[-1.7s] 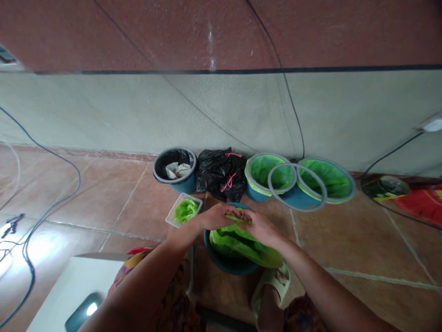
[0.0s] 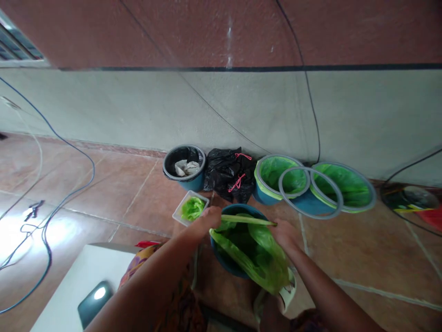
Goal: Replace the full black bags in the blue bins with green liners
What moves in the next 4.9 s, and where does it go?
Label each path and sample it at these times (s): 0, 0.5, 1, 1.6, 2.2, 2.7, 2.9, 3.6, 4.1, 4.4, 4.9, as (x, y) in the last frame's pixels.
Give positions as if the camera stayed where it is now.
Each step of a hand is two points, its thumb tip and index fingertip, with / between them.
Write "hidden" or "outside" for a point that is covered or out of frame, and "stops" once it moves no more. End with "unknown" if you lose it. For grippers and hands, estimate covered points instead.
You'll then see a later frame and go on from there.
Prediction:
green bin liner: (251, 247) (249, 245) (247, 238) (244, 241) (239, 233) (238, 231) (238, 231) (243, 231) (240, 242) stops
right hand: (269, 224)/(271, 227) (260, 220)/(260, 223) (264, 221)/(263, 221) (254, 221)/(250, 219) (284, 228)/(281, 231) (257, 223)/(261, 215) (255, 227)/(256, 220) (277, 230)/(277, 229) (265, 225)/(259, 221) (260, 226)/(255, 219) (264, 232)/(257, 220)

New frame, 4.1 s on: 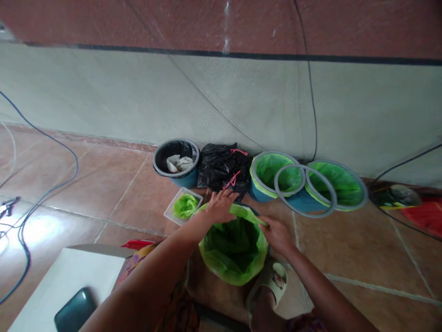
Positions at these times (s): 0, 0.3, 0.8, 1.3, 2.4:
left hand: (234, 218)/(238, 195) (243, 217)/(244, 218) (246, 218)/(248, 218) (232, 201)/(235, 199) (221, 206)/(223, 205)
right hand: (260, 225)/(254, 220) (255, 226)/(250, 219) (259, 232)/(252, 220) (273, 248)/(272, 251) (261, 226)/(259, 226)

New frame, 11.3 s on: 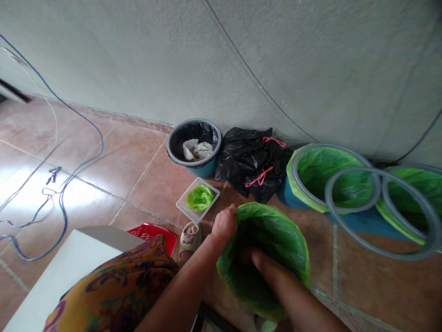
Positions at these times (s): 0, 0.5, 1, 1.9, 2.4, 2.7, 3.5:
grey plastic bin rim ring: (382, 213) (382, 213) (382, 213) (271, 248) (263, 255) (258, 254) (256, 250)
left hand: (233, 217)/(237, 212) (233, 218)/(237, 212) (232, 217)/(234, 207) (240, 212)/(237, 217) (235, 223)/(231, 228) (224, 228)/(224, 223) (226, 226)/(222, 221)

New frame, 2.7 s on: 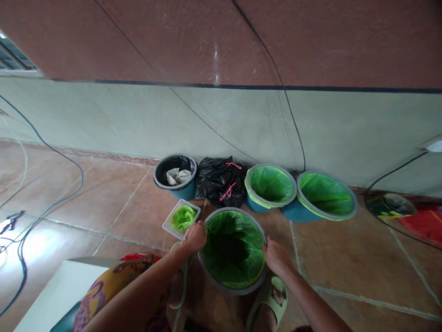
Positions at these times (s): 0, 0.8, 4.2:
left hand: (204, 231)/(204, 229) (206, 231)/(203, 229) (202, 247)/(204, 228)

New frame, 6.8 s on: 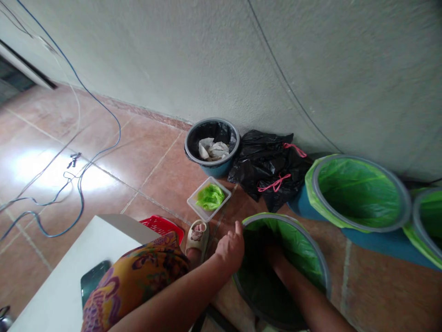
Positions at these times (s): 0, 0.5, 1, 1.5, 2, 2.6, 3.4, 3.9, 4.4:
green bin liner: hidden hidden (280, 273) (274, 270) (273, 270) (269, 254) (269, 254) (268, 249) (263, 244)
grey plastic bin rim ring: (282, 272) (282, 272) (282, 272) (272, 267) (271, 269) (267, 252) (267, 252) (267, 248) (261, 244)
blue plastic bin: (281, 273) (281, 273) (281, 273) (272, 269) (270, 271) (266, 254) (266, 255) (266, 249) (260, 245)
left hand: (234, 246)/(237, 223) (234, 245)/(237, 223) (235, 246)/(237, 221) (239, 243)/(240, 220) (236, 236)/(241, 222) (232, 232)/(232, 224) (233, 234)/(232, 226) (229, 235)/(228, 229) (227, 240)/(227, 232)

